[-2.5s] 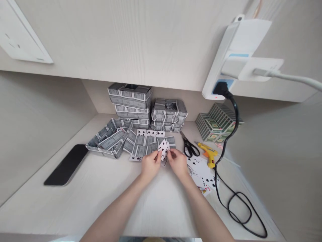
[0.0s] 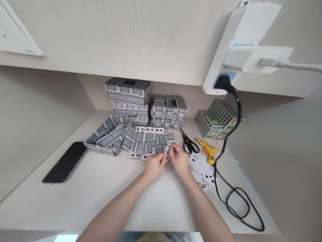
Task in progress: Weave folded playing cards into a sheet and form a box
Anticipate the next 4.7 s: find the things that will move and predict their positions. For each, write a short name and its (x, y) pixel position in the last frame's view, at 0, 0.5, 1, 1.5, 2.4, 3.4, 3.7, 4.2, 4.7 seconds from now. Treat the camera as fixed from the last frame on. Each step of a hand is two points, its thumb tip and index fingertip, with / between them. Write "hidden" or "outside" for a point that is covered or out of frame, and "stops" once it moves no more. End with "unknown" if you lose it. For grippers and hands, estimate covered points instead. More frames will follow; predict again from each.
left hand: (166, 156)/(163, 164) (166, 157)/(164, 163) (167, 158)/(166, 165) (167, 159)/(166, 163) (166, 150)/(163, 158) (161, 149)/(162, 152) (160, 149)/(160, 145) stops
right hand: (172, 149)/(170, 145) (173, 148)/(170, 145) (172, 150)/(170, 146) (172, 149)/(170, 145) (175, 141)/(164, 146) (168, 149)/(165, 150) stops

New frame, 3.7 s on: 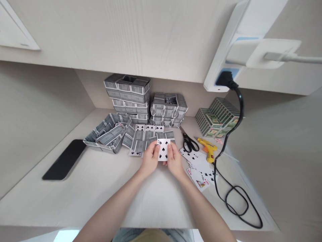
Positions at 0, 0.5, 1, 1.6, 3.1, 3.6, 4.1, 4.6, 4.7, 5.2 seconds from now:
spade playing cards held together: (164, 150) (162, 151) (162, 152) (161, 154) (162, 161) (159, 156) stops
left hand: (159, 147)/(160, 143) (159, 147)/(158, 139) (158, 148)/(159, 142) (157, 147)/(159, 146) (158, 152)/(161, 155) (162, 147)/(161, 147) (159, 144)/(161, 149) (162, 150)/(162, 153) (161, 150)/(161, 152) (159, 147)/(159, 150)
right hand: (169, 146)/(164, 144) (168, 147)/(164, 145) (168, 147)/(165, 146) (168, 148)/(166, 147) (162, 149)/(163, 156) (162, 148)/(160, 150) (160, 150)/(158, 154) (162, 151)/(162, 158) (162, 151)/(161, 158) (163, 153)/(159, 155)

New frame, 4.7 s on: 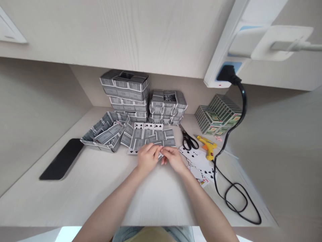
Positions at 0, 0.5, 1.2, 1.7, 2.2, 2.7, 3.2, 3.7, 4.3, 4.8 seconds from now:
spade playing cards held together: (160, 155) (158, 155) (160, 147) (161, 149) (159, 152) (159, 145) (161, 146) (160, 147) (162, 144) (158, 146)
left hand: (160, 148)/(160, 151) (158, 146)/(158, 149) (157, 145)/(160, 143) (156, 146)/(159, 147) (158, 142)/(156, 149) (161, 145)/(156, 148) (163, 146)/(160, 145) (161, 147)/(157, 149) (156, 141)/(159, 142) (153, 142)/(155, 141)
right hand: (161, 150)/(160, 156) (162, 152)/(158, 153) (166, 146)/(163, 144) (165, 147)/(165, 150) (167, 144)/(167, 149) (168, 142)/(168, 147) (168, 142)/(167, 144) (166, 145)/(166, 138) (168, 143)/(168, 145) (162, 147)/(163, 142)

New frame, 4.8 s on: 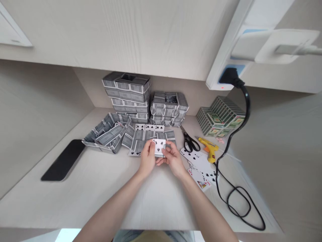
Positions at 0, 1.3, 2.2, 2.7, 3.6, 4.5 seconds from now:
spade playing cards held together: (159, 148) (161, 153) (158, 155) stops
left hand: (154, 143)/(157, 143) (157, 146)/(158, 145) (157, 147)/(158, 149) (159, 149)/(158, 150) (159, 146)/(162, 146) (160, 149)/(163, 147)
right hand: (163, 149)/(165, 144) (165, 148)/(165, 147) (163, 150)/(164, 149) (166, 145)/(158, 153) stops

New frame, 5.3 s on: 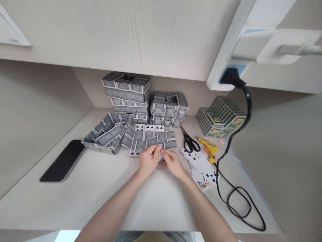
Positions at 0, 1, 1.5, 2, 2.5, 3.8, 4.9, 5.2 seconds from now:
spade playing cards held together: (160, 157) (163, 152) stops
right hand: (161, 151)/(159, 158) (165, 150)/(162, 147) (165, 148)/(164, 147) (165, 150)/(162, 148) (166, 150)/(162, 147) (166, 151)/(162, 148) (166, 152)/(164, 146) (166, 153)/(164, 144)

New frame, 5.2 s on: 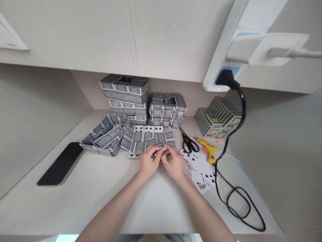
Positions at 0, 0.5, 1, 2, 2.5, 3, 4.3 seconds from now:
left hand: (161, 151)/(163, 151) (159, 150)/(160, 150) (160, 151)/(161, 151) (158, 149)/(160, 148) (158, 150)/(160, 144) (159, 151)/(162, 148) (159, 152)/(160, 152)

